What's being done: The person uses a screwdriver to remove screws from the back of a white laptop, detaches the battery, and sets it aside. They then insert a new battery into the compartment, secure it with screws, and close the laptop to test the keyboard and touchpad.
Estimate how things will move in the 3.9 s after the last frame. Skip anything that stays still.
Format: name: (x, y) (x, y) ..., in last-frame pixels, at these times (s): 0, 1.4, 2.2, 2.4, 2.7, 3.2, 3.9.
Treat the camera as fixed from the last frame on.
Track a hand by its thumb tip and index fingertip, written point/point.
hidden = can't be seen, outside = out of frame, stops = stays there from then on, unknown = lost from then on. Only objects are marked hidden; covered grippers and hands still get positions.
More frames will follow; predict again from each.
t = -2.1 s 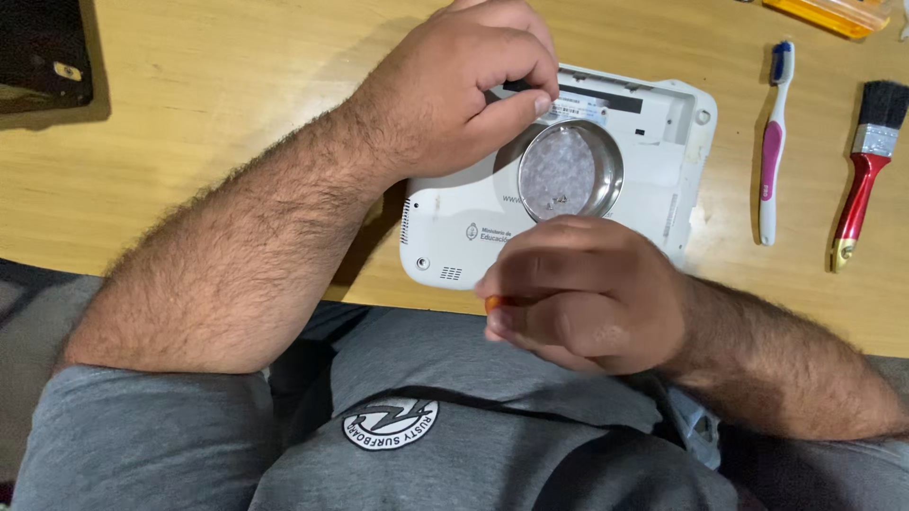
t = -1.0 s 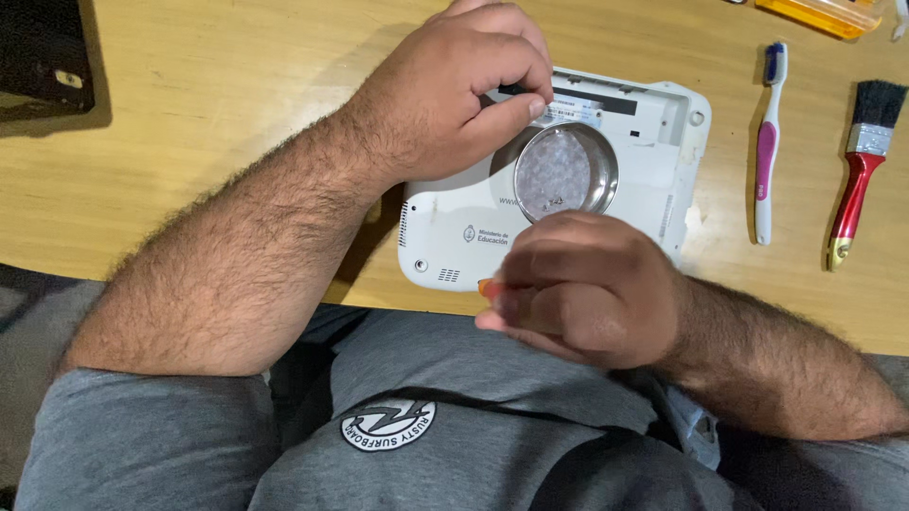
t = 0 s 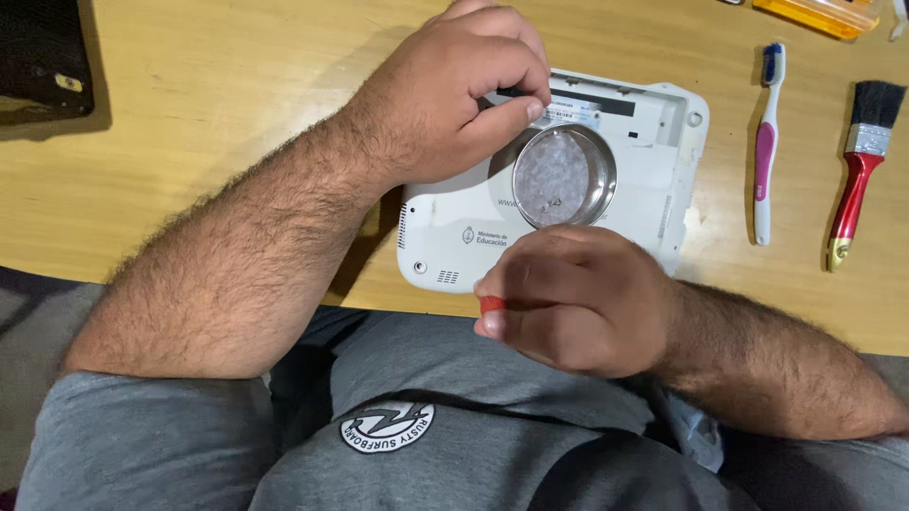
red and orange screwdriver: (491, 304) (647, 173) (701, 165) (703, 169) (693, 174) stops
left hand: (538, 101)/(536, 106) (523, 204)/(571, 118) (577, 198)/(581, 161) (581, 199)/(588, 168) (587, 192)/(577, 185) (580, 190)/(570, 190) (565, 203)/(587, 146)
right hand: (481, 322)/(494, 311) (642, 185)/(670, 150) (737, 185)/(798, 143) (740, 190)/(804, 153) (721, 195)/(789, 157) (709, 205)/(771, 174) (692, 193)/(784, 183)

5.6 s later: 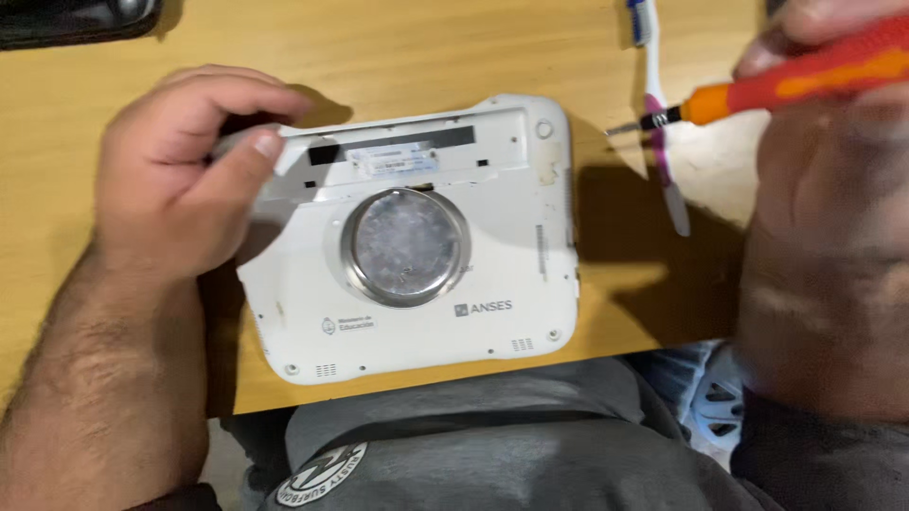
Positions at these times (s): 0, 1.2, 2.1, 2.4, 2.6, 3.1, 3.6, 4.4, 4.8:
red and orange screwdriver: (774, 85) (563, 122) (543, 129) (543, 133) (535, 138) (523, 150) (537, 144) (536, 146) (518, 135)
tiny silver screw: (609, 132) (506, 139) (504, 138) (504, 139) (505, 140) hidden hidden hidden hidden
left hand: (281, 127)/(299, 99) (321, 163)/(324, 133) (325, 165)/(326, 135) (327, 165)/(325, 132) (328, 165)/(326, 132) (328, 165)/(327, 133) (333, 165)/(329, 130) stops
right hand: (907, 115)/(807, 23) (561, 141)/(607, 102) (530, 156)/(562, 118) (545, 151)/(566, 134) (540, 148)/(556, 141) (512, 181)/(531, 155) (509, 187)/(558, 152) (549, 189)/(561, 158) (539, 133)/(525, 126)

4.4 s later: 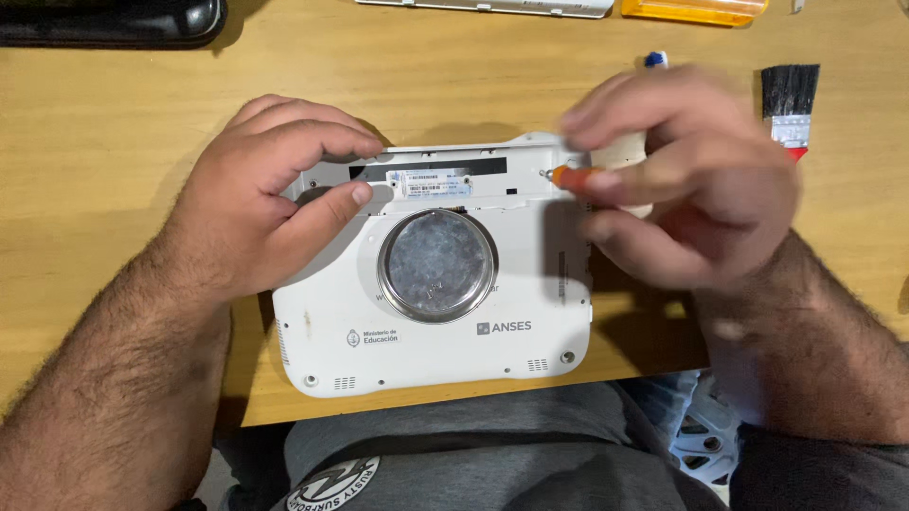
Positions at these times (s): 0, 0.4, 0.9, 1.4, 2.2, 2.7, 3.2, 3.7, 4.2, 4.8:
red and orange screwdriver: (574, 179) (559, 169) (553, 175) (575, 159) (573, 170) (588, 156) (580, 167) (577, 166) (588, 162) (588, 161)
right hand: (583, 218)/(596, 191) (575, 168)/(571, 162) (571, 199)/(565, 177) (585, 177)/(595, 145) (568, 196)/(597, 166) (543, 197)/(616, 148) (582, 154)/(593, 158) (563, 197)/(611, 177) (546, 194)/(627, 175) (612, 160)/(616, 159)

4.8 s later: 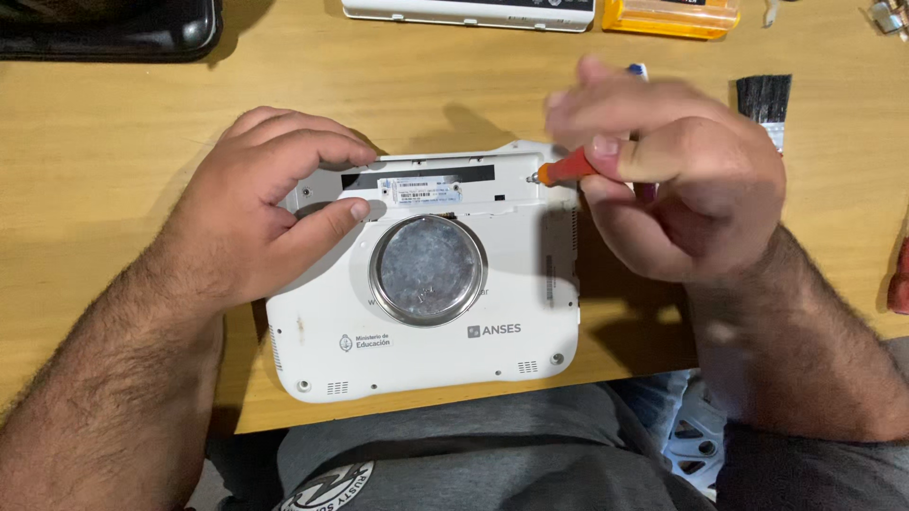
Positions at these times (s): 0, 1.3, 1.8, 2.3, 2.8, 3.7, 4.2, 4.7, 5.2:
red and orange screwdriver: (571, 166) (567, 168) (567, 173) (564, 174) (557, 178) (559, 179) (568, 174) (567, 175) (675, 136)
right hand: (593, 165)/(596, 164) (578, 175)/(589, 166) (571, 183)/(588, 180) (545, 193)/(598, 187) (539, 199)/(585, 185) (543, 186)/(589, 181) (559, 186)/(606, 171) (553, 188)/(609, 178) (681, 144)/(763, 118)

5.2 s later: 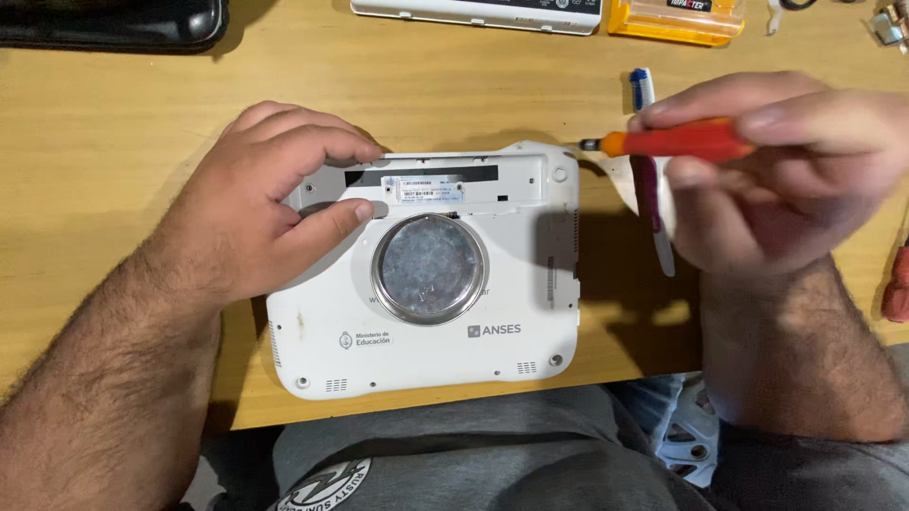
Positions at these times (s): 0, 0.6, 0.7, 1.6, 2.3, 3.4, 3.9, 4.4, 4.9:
red and orange screwdriver: (675, 141) (628, 214) (611, 227) (546, 272) (527, 275) (523, 291) (521, 293) (532, 291) (545, 304)
left hand: (370, 208)/(372, 155) (394, 283)/(406, 219) (404, 309)/(416, 251) (410, 333)/(403, 301) (412, 334)/(377, 271) (425, 304)/(413, 276) (421, 283)/(409, 289) (417, 282)/(419, 285) (419, 297)/(424, 280)
right hand: (680, 148)/(762, 124) (633, 230)/(640, 192) (631, 252)/(684, 226) (564, 305)/(588, 286) (553, 309)/(570, 285) (559, 329)/(588, 303) (555, 330)/(576, 306) (561, 325)/(596, 308) (571, 347)/(625, 331)

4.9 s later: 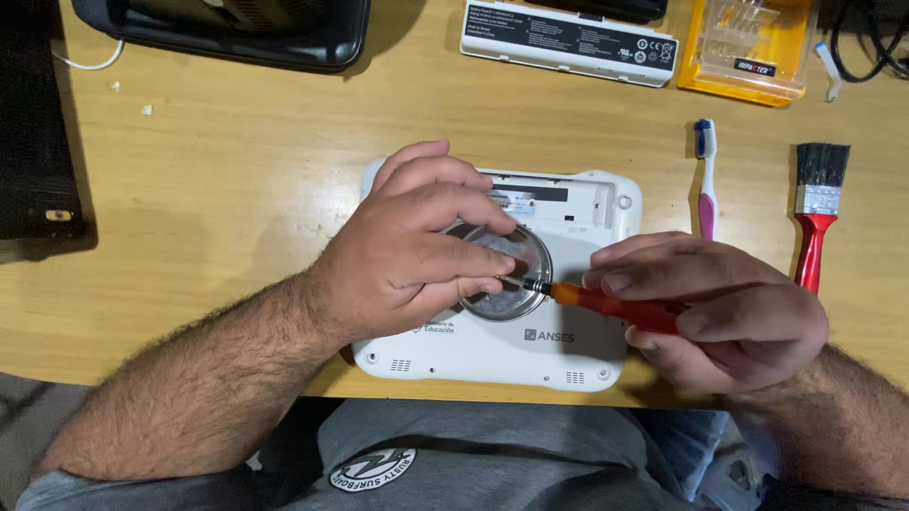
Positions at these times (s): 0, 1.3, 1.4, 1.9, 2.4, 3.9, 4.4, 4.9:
red and orange screwdriver: (614, 305) (651, 282) (637, 284) (601, 289) (559, 312) (597, 307) (594, 321) (583, 327)
left hand: (501, 285)/(507, 271) (464, 278)/(490, 223) (475, 273)/(489, 243) (490, 267)/(478, 268) (463, 249)/(477, 257) (497, 281)/(486, 291) (499, 287)/(491, 290) (497, 290)/(495, 286)
right hand: (634, 347)/(689, 334) (691, 316)/(736, 291) (671, 315)/(711, 294) (631, 331)/(685, 298) (582, 349)/(592, 330) (619, 348)/(659, 324) (596, 383)/(643, 343) (622, 375)/(635, 355)

